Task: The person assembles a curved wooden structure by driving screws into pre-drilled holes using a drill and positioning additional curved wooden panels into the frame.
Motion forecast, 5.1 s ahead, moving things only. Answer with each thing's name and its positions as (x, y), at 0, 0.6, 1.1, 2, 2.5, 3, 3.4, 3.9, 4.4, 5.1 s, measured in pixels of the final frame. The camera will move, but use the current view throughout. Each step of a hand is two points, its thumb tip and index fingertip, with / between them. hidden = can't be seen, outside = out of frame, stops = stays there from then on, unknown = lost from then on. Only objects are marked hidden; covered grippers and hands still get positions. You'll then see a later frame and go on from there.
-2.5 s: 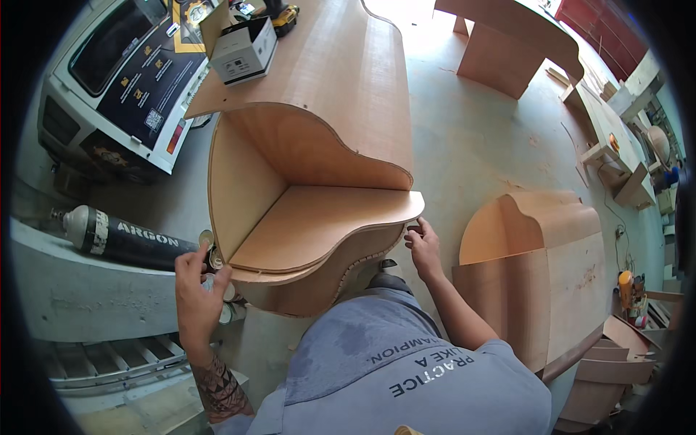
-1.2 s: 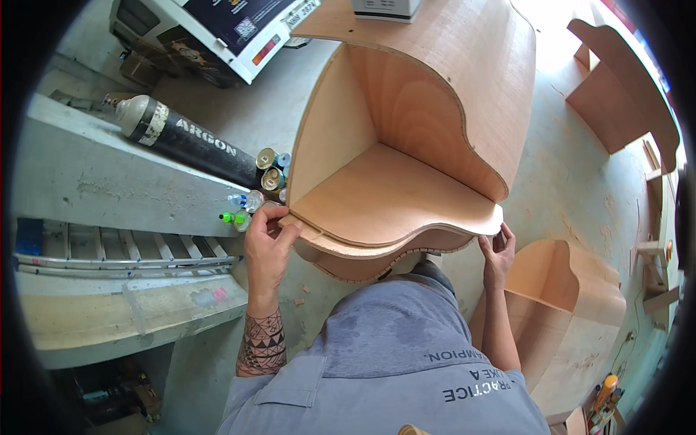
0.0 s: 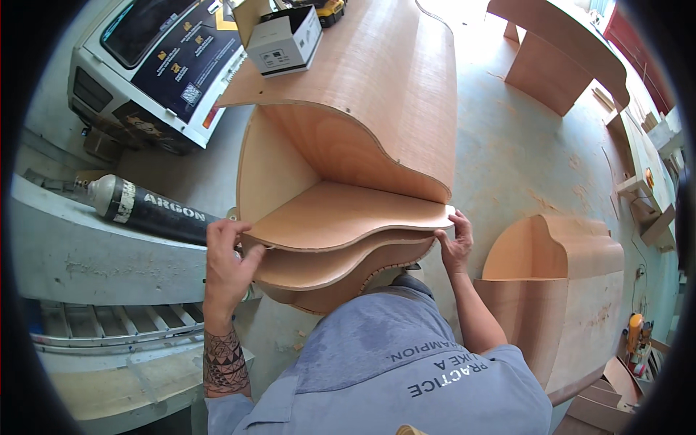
curved plywood panel: (335, 214) (342, 167) (341, 158) (440, 137) (522, 137) (534, 199) (483, 174) (373, 106) (346, 137) (404, 114)
left hand: (260, 250)/(248, 228) (264, 137)/(266, 117) (260, 123)/(271, 110) (266, 124)/(264, 102) outside (539, 141)/(544, 78) (463, 159)/(478, 108) (235, 95)/(215, 42) (255, 101)/(253, 62) (244, 93)/(217, 25)
right hand: (434, 230)/(451, 215) (446, 197)/(458, 189) (450, 194)/(458, 188) (624, 237)/(625, 222) (520, 325)/(529, 310) (577, 237)/(617, 203) (541, 192)/(547, 171) (492, 186)/(481, 157) (453, 193)/(489, 187) (586, 195)/(601, 196)

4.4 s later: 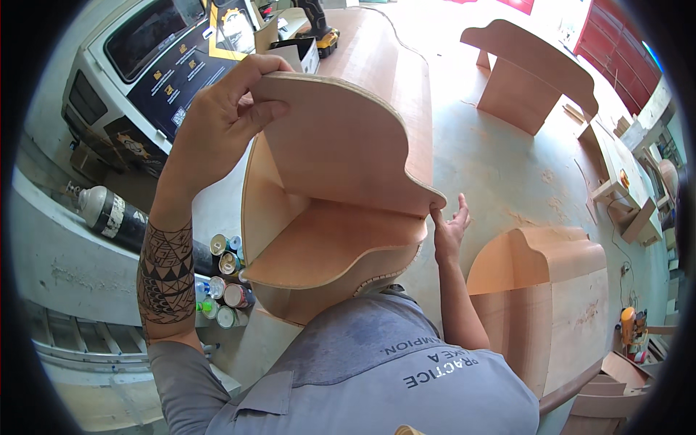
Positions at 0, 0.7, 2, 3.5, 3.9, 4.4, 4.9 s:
curved plywood panel: (343, 150) (403, 108) (339, 182) (341, 179) (422, 219) (502, 150) (418, 139)
left hand: (286, 104)/(286, 74) (302, 86)/(285, 38) (278, 150)/(289, 116) (270, 141)/(271, 128) (365, 153)/(372, 124) (524, 64)/outside (443, 70)/(477, 58)
right hand: (433, 204)/(465, 199) (549, 184)/(567, 188) (333, 173)/(335, 158) (446, 220)/(448, 217) (468, 299)/(478, 310) (443, 270)/(456, 268) (469, 172)/(492, 147)

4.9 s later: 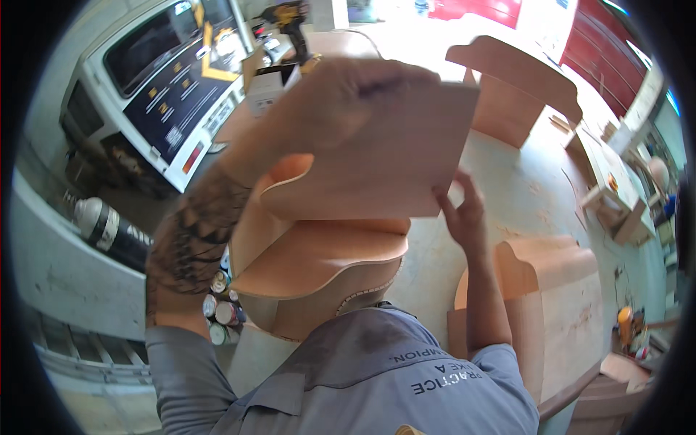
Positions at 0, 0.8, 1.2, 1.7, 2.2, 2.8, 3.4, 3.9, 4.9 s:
curved plywood panel: (386, 158) (395, 155) (481, 185) (481, 237) (370, 221) (311, 193) (311, 192) (307, 191) (314, 193)
left hand: (399, 94)/(430, 79) (381, 92)/(404, 71) (464, 88)/(484, 59) (333, 224)/(361, 182) (226, 132)/(294, 123) (265, 162)/(270, 150) (256, 151)/(249, 140) (256, 153)/(253, 140) (250, 155)/(246, 143)
right hand: (441, 187)/(462, 162) (444, 198)/(448, 189) (533, 234)/(542, 220) (551, 255)/(545, 241) (440, 223)/(426, 209) (432, 219)/(441, 209) (399, 235)/(410, 227) (408, 226)/(411, 224) (407, 241)/(410, 240)

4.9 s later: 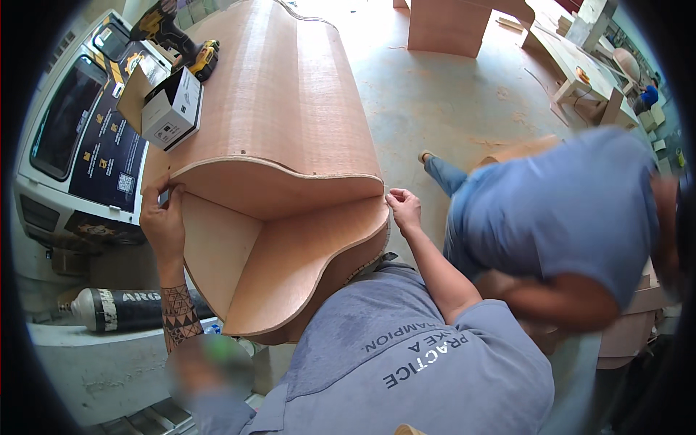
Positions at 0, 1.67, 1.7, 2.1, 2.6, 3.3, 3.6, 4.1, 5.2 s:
curved plywood panel: (266, 189) (263, 189) (262, 188) (258, 189) (261, 189) (260, 187) (260, 187) (261, 187) (278, 253)
left hand: (180, 186)/(170, 175) (184, 184)/(176, 170) (184, 184)/(176, 171) (185, 183)/(176, 172) (184, 184)/(175, 172) (184, 183)/(174, 169) (184, 184)/(174, 170) (185, 183)/(175, 168) (207, 311)/(202, 304)

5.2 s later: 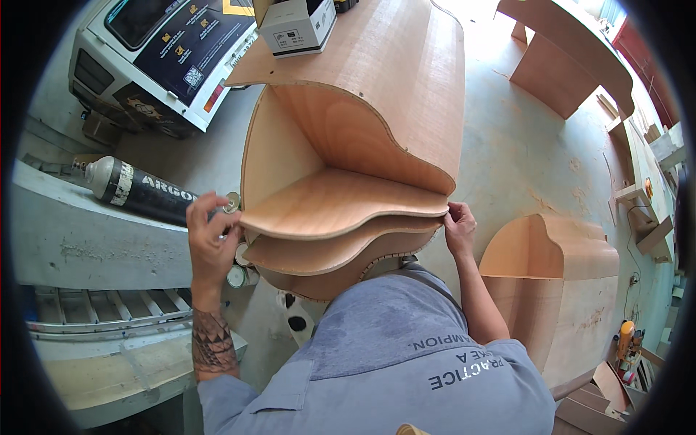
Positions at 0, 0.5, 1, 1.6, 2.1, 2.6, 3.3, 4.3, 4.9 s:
left hand: (236, 227)/(236, 217) (244, 235)/(237, 215) (242, 235)/(234, 218) (256, 238)/(239, 220) (263, 244)/(247, 227) (263, 241)/(247, 223) (256, 231)/(246, 219) (247, 235)/(243, 223) (246, 232)/(238, 220)
right hand: (448, 209)/(450, 203) (444, 214)/(454, 203) (442, 217)/(446, 206) (446, 221)/(452, 204) (449, 219)/(458, 204) (450, 218)/(459, 204) (446, 217)/(458, 203) (438, 220)/(452, 204) (439, 220)/(454, 206)

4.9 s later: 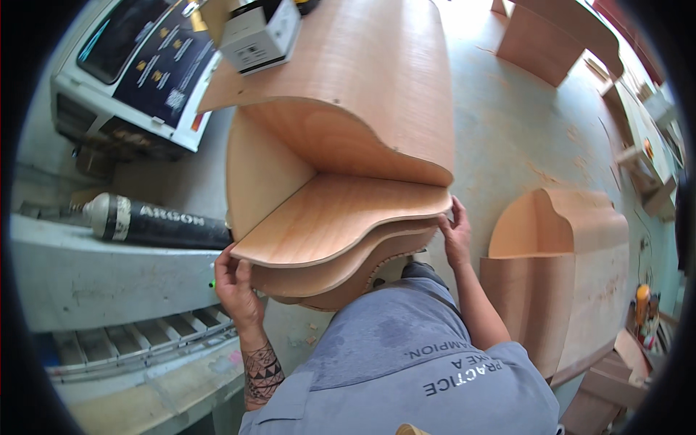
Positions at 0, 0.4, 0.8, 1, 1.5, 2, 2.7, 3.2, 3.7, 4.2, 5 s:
curved plywood panel: (324, 217) (326, 220) (326, 218) (326, 215) (327, 213) (326, 215) (559, 125) (551, 234) (557, 208) (565, 183) (600, 62)
left hand: (242, 261)/(233, 248) (254, 266)/(239, 251) (254, 259)/(241, 246) (253, 255)/(243, 245) (252, 248)/(244, 241) (244, 255)/(236, 236) (365, 207)/(363, 184) (533, 152)/(529, 144) (466, 162)/(464, 162) (467, 104)/(465, 107) (587, 69)/(588, 73)
right hand: (438, 214)/(452, 196) (444, 214)/(454, 196) (446, 210)/(456, 194) (449, 207)/(457, 192) (448, 205)/(456, 191) (422, 214)/(421, 196) (569, 210)/(568, 210) (554, 250)/(547, 258) (561, 227)/(553, 230) (570, 202)/(565, 204) (611, 90)/(606, 89)

